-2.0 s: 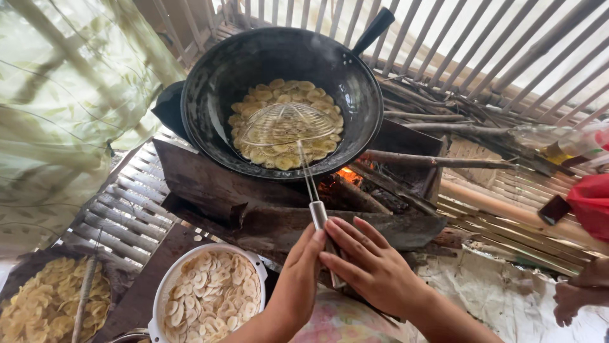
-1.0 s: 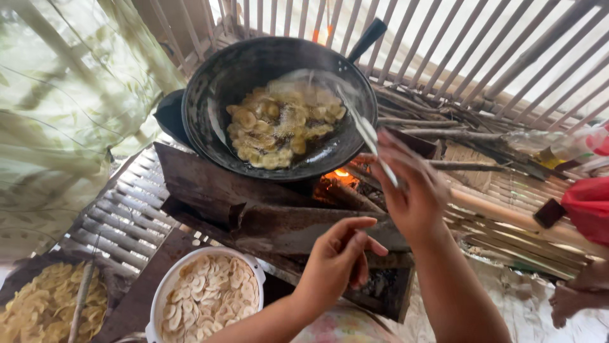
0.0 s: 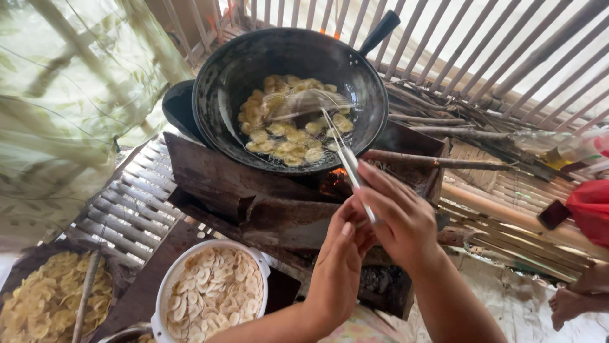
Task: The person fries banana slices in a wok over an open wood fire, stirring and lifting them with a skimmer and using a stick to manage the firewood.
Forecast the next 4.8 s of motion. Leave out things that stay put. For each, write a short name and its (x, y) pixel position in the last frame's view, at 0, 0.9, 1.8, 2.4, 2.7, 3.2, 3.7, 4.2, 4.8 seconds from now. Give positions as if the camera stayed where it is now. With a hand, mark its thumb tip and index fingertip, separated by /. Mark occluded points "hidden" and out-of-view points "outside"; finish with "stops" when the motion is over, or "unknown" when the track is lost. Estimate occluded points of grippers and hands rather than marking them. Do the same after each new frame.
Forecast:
wire skimmer with steel handle: (335, 135) (310, 82) (374, 89) (323, 123) (334, 118) (372, 92) (326, 120) (347, 161) (323, 94)
left hand: (345, 227)/(359, 199) (323, 173)/(337, 151) (356, 220)/(378, 195) (336, 223)/(346, 191) (337, 220)/(361, 195) (350, 225)/(369, 198) (338, 229)/(347, 197) (348, 231)/(378, 210) (327, 215)/(345, 183)
right hand: (365, 209)/(362, 194) (324, 123)/(328, 106) (386, 151)/(400, 138) (351, 191)/(361, 174) (357, 185)/(357, 166) (391, 152)/(401, 138) (345, 179)/(349, 161) (375, 235)/(378, 221) (345, 148)/(356, 133)

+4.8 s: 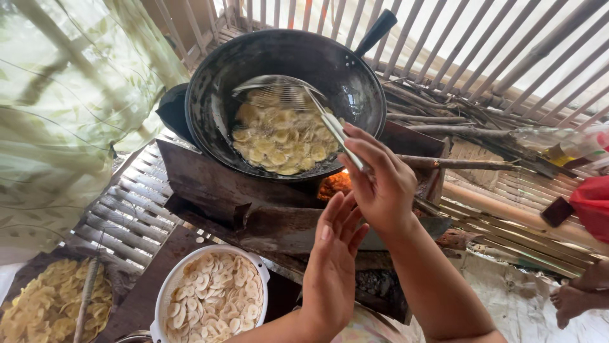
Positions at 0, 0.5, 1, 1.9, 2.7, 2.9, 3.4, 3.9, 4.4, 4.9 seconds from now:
wire skimmer with steel handle: (317, 104) (328, 148) (369, 119) (326, 140) (342, 113) (323, 102) (333, 135) (372, 98) (301, 121) (343, 161)
left hand: (324, 226)/(342, 192) (342, 245)/(368, 209) (344, 257)/(358, 210) (355, 233)/(369, 199) (359, 240)/(356, 200) (348, 242)/(351, 205) (350, 246)/(372, 213) (351, 253)/(361, 217) (330, 239)/(342, 206) (339, 249)/(359, 215)
right hand: (341, 158)/(351, 142) (358, 220)/(363, 200) (395, 174)/(407, 161) (360, 205)/(358, 186) (367, 157)/(378, 143) (344, 141)/(349, 128) (363, 212)/(368, 194) (383, 153)/(394, 139) (324, 180)/(320, 162) (371, 245)/(377, 226)

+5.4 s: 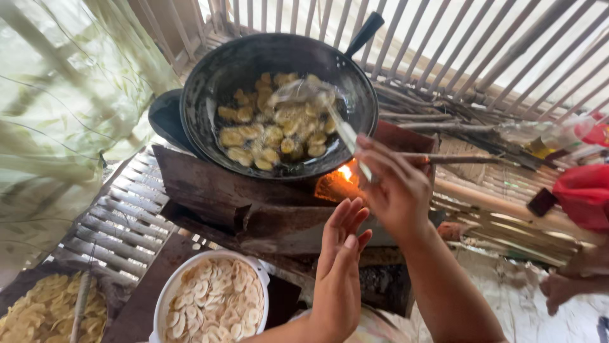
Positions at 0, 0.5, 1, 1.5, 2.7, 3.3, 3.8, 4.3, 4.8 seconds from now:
wire skimmer with steel handle: (334, 115) (332, 163) (335, 134) (312, 83) (324, 164) (312, 161) (313, 160) stops
flat charred piece of firewood: (380, 184) (380, 184) (380, 184) (380, 184) (380, 184) (394, 176) (398, 158) (389, 156) (389, 156)
left hand: (350, 238)/(349, 201) (343, 236)/(351, 206) (365, 252)/(377, 221) (344, 241)/(348, 209) (343, 225)/(350, 200) (336, 225)/(339, 199) (337, 225)/(342, 197) (340, 227)/(344, 202) (342, 224)/(345, 197)
right hand: (361, 161)/(365, 143) (367, 254)/(378, 230) (365, 202)/(370, 184) (328, 129)/(335, 113) (383, 270)/(371, 229) (410, 197)/(412, 189) (407, 177)/(412, 172) (390, 170)/(389, 163) (411, 165)/(409, 153)

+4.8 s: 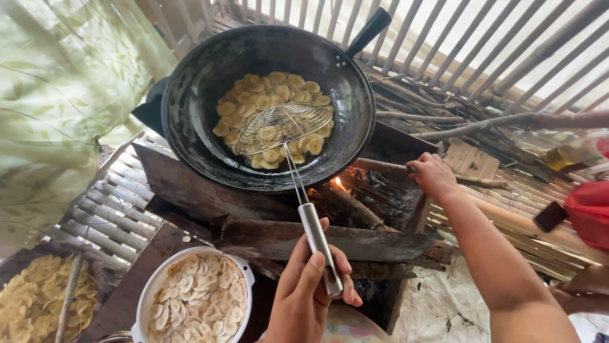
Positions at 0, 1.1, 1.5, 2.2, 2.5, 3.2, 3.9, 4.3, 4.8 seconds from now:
wire skimmer with steel handle: (296, 179) (290, 175) (304, 188) (315, 188) (278, 91) (318, 179) (293, 86) (298, 190) (342, 140)
long thin firewood stick: (428, 173) (411, 189) stops
left hand: (315, 254)/(324, 221) (311, 248)/(320, 218) (336, 266)/(342, 234) (330, 270)/(350, 290) (348, 262)/(354, 232) (352, 257)/(353, 223) (321, 271)/(323, 228) (352, 285)/(363, 252) (356, 282)/(365, 245)
right hand: (410, 178)/(409, 164) (446, 258)/(449, 228) (341, 277)/(326, 254) (351, 279)/(351, 259) (307, 157)/(296, 138) (367, 255)/(368, 236) (318, 135)/(325, 119) (335, 276)/(332, 252) (360, 204)/(363, 188)

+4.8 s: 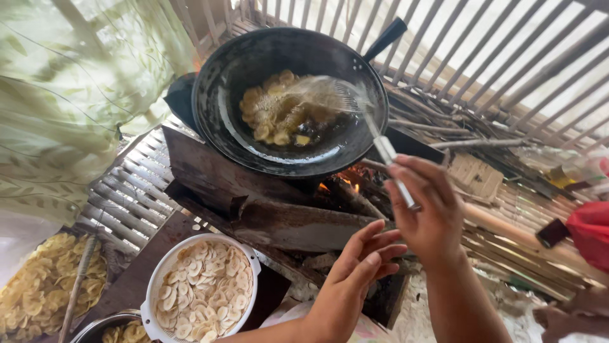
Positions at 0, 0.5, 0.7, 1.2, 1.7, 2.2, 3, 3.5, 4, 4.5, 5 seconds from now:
wire skimmer with steel handle: (368, 120) (347, 68) (309, 102) (349, 162) (379, 82) (304, 99) (366, 132) (359, 108) (342, 149) (343, 157) (355, 124)
left hand: (375, 255)/(383, 223) (350, 229)/(356, 195) (339, 220)/(358, 199) (358, 248)/(392, 233) (378, 257)/(390, 235) (342, 231)/(349, 202) (385, 264)/(390, 230) (356, 256)/(359, 216) (343, 248)/(351, 215) (386, 272)/(394, 224) (400, 289)/(411, 240)
right hand: (381, 182)/(385, 166) (362, 104)/(370, 96) (328, 160)/(329, 142) (369, 234)/(372, 217) (390, 131)/(400, 120) (323, 152)/(322, 135) (385, 203)/(394, 190) (380, 145)/(390, 134) (371, 227)/(371, 210) (369, 226)/(373, 212) (380, 196)/(388, 184)

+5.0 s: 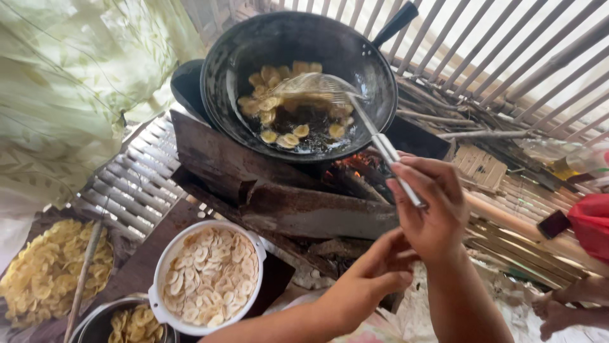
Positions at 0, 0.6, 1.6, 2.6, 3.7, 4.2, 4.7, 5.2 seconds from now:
wire skimmer with steel handle: (364, 117) (338, 65) (373, 111) (346, 131) (328, 97) (370, 149) (377, 166) (373, 95)
left hand: (406, 279)/(417, 233) (386, 249)/(384, 203) (397, 269)/(407, 228) (371, 249)/(383, 219) (343, 238)/(347, 205) (373, 253)/(388, 237) (391, 254)/(406, 232) (378, 245)/(377, 212)
right hand: (388, 188)/(397, 175) (358, 105)/(363, 94) (384, 174)/(392, 159) (360, 204)/(363, 190) (340, 154)/(345, 139) (388, 224)/(396, 209) (406, 249)/(413, 235) (380, 137)/(389, 125)

